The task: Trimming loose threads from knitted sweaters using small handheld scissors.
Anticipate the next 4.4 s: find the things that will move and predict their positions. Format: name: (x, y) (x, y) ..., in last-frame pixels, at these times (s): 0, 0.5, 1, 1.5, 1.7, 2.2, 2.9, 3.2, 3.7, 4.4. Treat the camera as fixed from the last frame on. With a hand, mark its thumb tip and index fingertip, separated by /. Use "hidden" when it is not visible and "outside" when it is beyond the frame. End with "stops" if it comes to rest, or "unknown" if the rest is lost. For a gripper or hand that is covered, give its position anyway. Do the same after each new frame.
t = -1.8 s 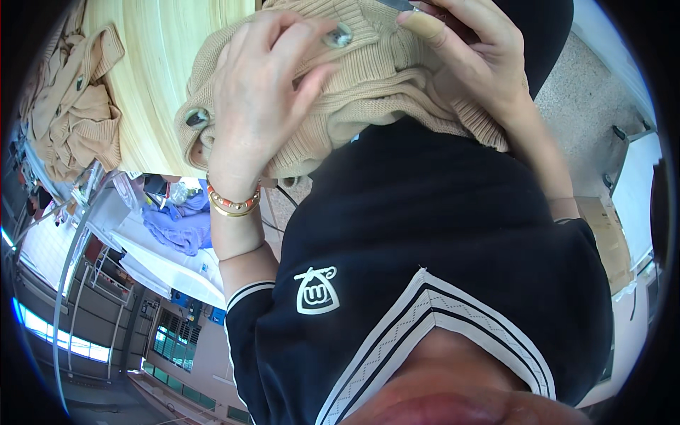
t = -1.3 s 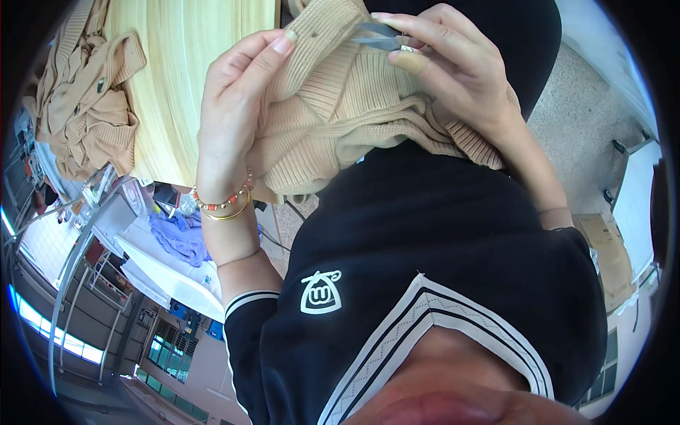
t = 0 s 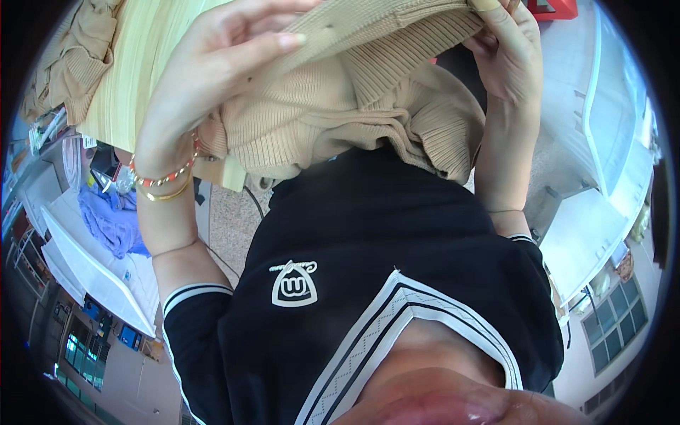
small metal thread snips: hidden (371, 40) (355, 39) (350, 38) (306, 64) outside (524, 22) (515, 8) (525, 12) (415, 29)
beige knitted cardigan: (351, 90) (329, 97) (323, 101) (291, 110) (276, 117) (317, 100) (362, 93) (345, 93) (346, 94) (342, 98)
left hand: (293, 37)/(312, 11) (274, 39)/(290, 11) (277, 39)/(294, 11) (197, 77)/(194, 50) (211, 124)/(193, 101) (219, 107)/(226, 62) (201, 92)/(212, 76) (195, 86)/(210, 69) (220, 53)/(226, 27) (299, 31)/(319, 27)
right hand: outside (367, 61)/(365, 3) (355, 57)/(350, 14) (344, 62)/(335, 10) (320, 84)/(290, 37) outside (516, 23)/(511, 14) (516, 18)/(511, 4) (495, 15)/(492, 1) (398, 54)/outside

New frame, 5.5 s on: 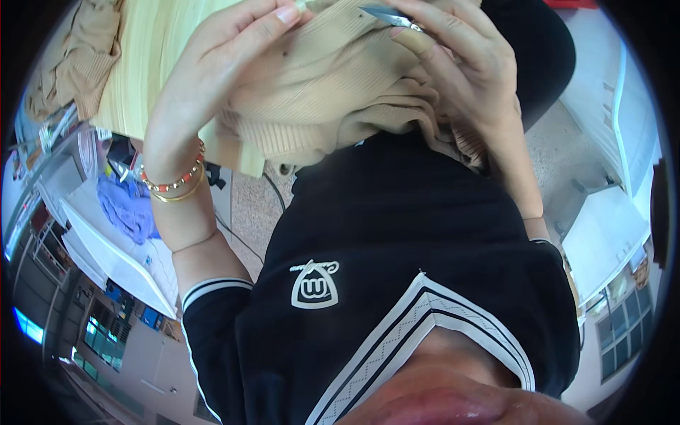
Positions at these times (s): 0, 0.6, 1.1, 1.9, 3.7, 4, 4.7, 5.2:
small metal thread snips: (391, 17) (308, 36) (296, 43) (307, 41) (560, 33) (552, 41) (554, 39) (412, 15)
beige knitted cardigan: (335, 85) (313, 91) (301, 97) (307, 95) hidden hidden hidden hidden
left hand: (281, 11)/(300, 18) (230, 60)/(243, 33) (243, 64)/(253, 35) (238, 59)/(254, 32) unknown
right hand: (399, 42)/outside (315, 57)/(296, 18) (307, 58)/(289, 25) (320, 57)/(298, 23) (542, 37)/(565, 20) (536, 42)/(560, 25) (539, 43)/(563, 26) (359, 47)/outside

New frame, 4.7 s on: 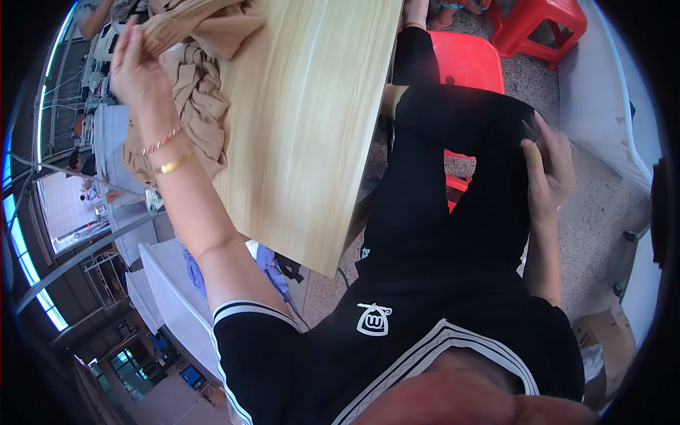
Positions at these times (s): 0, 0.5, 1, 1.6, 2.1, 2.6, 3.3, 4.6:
small metal thread snips: (530, 130) (415, 170) (424, 208) (597, 154) (561, 130) (418, 162) hidden (434, 142)
beige knitted cardigan: (207, 25) (269, 172) (323, 142) (395, 112) (415, 163) (418, 185) (415, 177) (401, 171)
left hand: (137, 31)/(132, 22) (228, 260)/(172, 204) (261, 122)/(240, 95) (253, 83)/(257, 68) (323, 133)/(342, 117) (324, 158)/(350, 128) (358, 181)/(347, 137) (354, 150)/(350, 145)
right hand: (520, 140)/(534, 112) (388, 196)/(390, 131) (425, 210)/(410, 196) (564, 146)/(556, 133) (529, 108)/(546, 66) (414, 172)/(374, 146) (375, 137)/(369, 122) (414, 164)/(418, 129)

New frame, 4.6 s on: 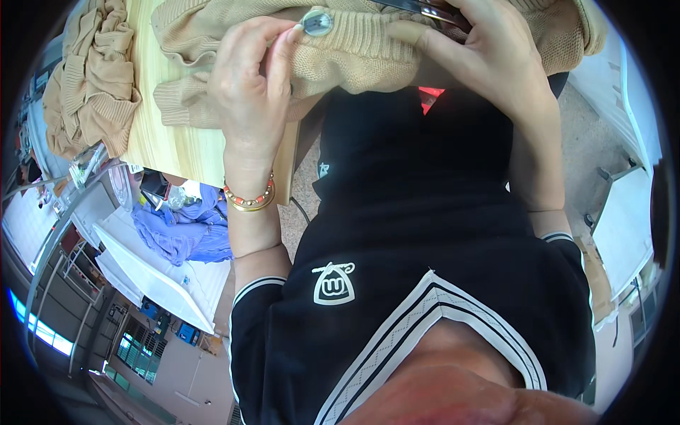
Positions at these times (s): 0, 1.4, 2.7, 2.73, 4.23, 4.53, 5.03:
small metal thread snips: (423, 8) (326, 42) (299, 15) (300, 14) (300, 31) (295, 35) hidden
beige knitted cardigan: (367, 53) (347, 74) (341, 74) (341, 74) (340, 74) (337, 75) (346, 74)
left hand: (294, 33)/(287, 29) (253, 31)/(247, 26) (244, 29)/(236, 26) (244, 28)/(238, 23) (267, 17)/(261, 15) (267, 18)/(263, 17) (230, 38)/(217, 33)
right hand: (391, 36)/outside (326, 45)/(303, 11) (309, 28)/(302, 20) (309, 28)/(302, 21) (330, 30)/(308, 8) (335, 40)/(309, 19) (334, 29)/(314, 9)

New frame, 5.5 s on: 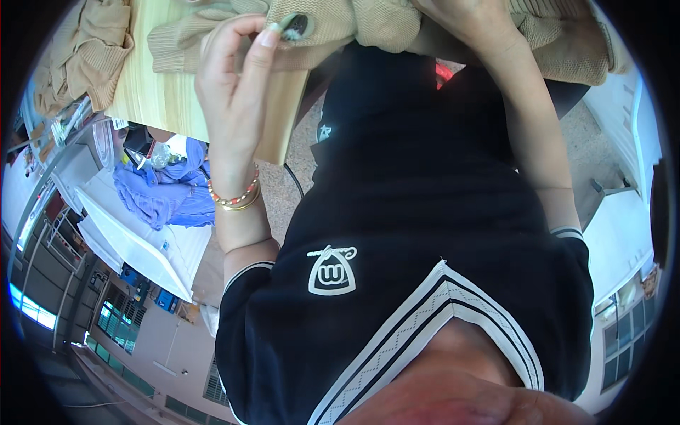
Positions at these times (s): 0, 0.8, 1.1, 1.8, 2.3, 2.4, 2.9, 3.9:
beige knitted cardigan: (377, 23) outside outside (362, 23) (369, 22) (368, 22) (376, 26) (377, 34)
left hand: (271, 34)/(267, 25) (255, 1)/outside (253, 1)/outside outside outside outside outside outside
right hand: outside (339, 31)/outside (341, 28)/outside (335, 2)/outside outside outside outside (355, 6)/outside

